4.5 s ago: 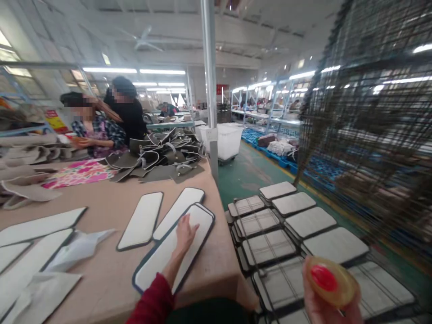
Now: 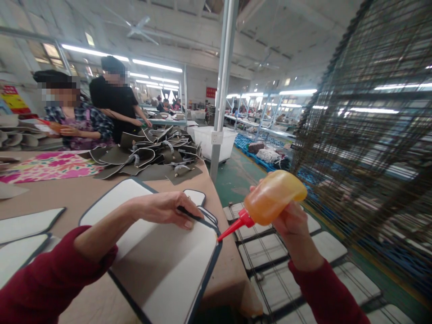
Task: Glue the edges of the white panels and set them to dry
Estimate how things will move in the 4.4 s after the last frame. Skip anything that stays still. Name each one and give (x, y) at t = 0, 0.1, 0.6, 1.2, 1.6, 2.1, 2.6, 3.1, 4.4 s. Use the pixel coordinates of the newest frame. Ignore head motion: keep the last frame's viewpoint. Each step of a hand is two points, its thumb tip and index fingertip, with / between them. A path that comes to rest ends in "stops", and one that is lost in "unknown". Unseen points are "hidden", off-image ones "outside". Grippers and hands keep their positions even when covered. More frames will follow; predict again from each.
amber glue bottle with red nozzle: (271, 198) (271, 196) (267, 195) (262, 202) (262, 206) (264, 211) (269, 206) (270, 201) (252, 193)
white panel with dark border: (153, 251) (151, 250) (149, 250) (141, 251) (145, 246) (148, 243) (147, 248) (157, 248) (165, 250)
left hand: (195, 231)/(204, 230) (194, 229)/(203, 227) (194, 218)/(197, 223) (189, 213)/(195, 220) (189, 210)/(197, 214) (184, 205)/(191, 207) (179, 196)/(188, 194) (179, 198)/(185, 196) (174, 201)/(169, 204)
right hand: (288, 198)/(272, 177) (288, 197)/(273, 177) (281, 195)/(272, 179) (275, 202)/(267, 185) (276, 206)/(266, 186) (278, 212)/(268, 189) (282, 210)/(279, 186) (279, 205)/(283, 185) (259, 193)/(262, 185)

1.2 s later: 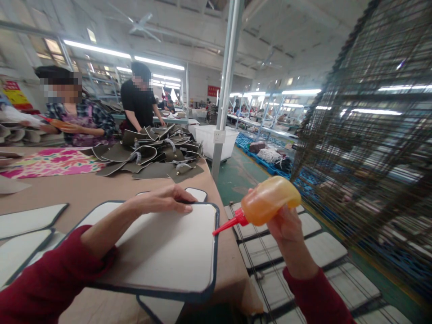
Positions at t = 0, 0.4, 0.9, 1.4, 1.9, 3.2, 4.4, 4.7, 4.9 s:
amber glue bottle with red nozzle: (267, 202) (267, 206) (269, 210) (275, 205) (275, 200) (256, 192) (252, 199) (252, 202) (252, 204)
white panel with dark border: (147, 248) (151, 243) (152, 240) (151, 245) (161, 245) (169, 247) (162, 258) stops
left hand: (194, 211)/(199, 218) (193, 208)/(201, 212) (189, 203)/(194, 205) (183, 194)/(192, 192) (183, 196)/(188, 194) (178, 199)/(173, 201) (181, 194)/(175, 196) (180, 191)/(176, 193) (180, 190)/(176, 192)
right hand: (282, 202)/(272, 184) (282, 206)/(271, 186) (284, 212)/(273, 189) (288, 210)/(285, 186) (285, 204)/(288, 184) (264, 192)/(266, 184) (261, 199)/(260, 189) (261, 203)/(260, 188) (262, 205)/(261, 184)

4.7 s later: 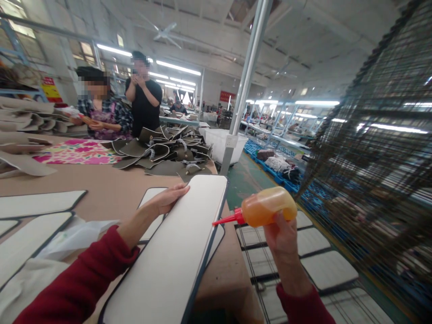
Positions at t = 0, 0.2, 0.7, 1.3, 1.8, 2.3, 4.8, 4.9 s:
amber glue bottle with red nozzle: (265, 207) (266, 209) (266, 213) (265, 217) (263, 219) (262, 221) (250, 237) (248, 236)
white panel with dark border: (173, 252) (174, 252) (177, 250) (179, 237) (178, 230) (176, 226) (185, 204) (185, 202)
left hand: (194, 189)/(189, 191) (194, 188)/(189, 190) (193, 186)/(191, 187) (187, 184)/(188, 184) (181, 186)/(186, 182) (174, 186)/(178, 181) (159, 185)/(163, 183) (159, 185)/(162, 183)
right hand: (276, 208)/(274, 194) (277, 210)/(276, 191) (278, 216)/(275, 197) (277, 221)/(272, 200) (275, 224)/(269, 201) (273, 225)/(268, 202) (255, 240)/(271, 226) (253, 239)/(269, 226)

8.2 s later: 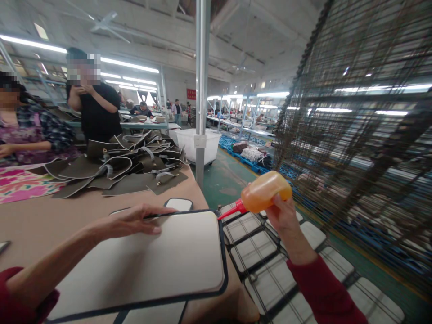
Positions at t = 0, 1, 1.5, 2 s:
amber glue bottle with red nozzle: (264, 193) (267, 207) (268, 210) (270, 212)
white panel with dark border: (145, 263) (138, 273) (137, 273) (136, 270)
left hand: (158, 213)/(168, 201) (156, 229)/(172, 214) (157, 228)/(172, 213) (155, 226)/(167, 214)
right hand: (274, 193)/(272, 178) (280, 211)/(269, 186) (282, 215)/(272, 189) (284, 218)/(277, 191)

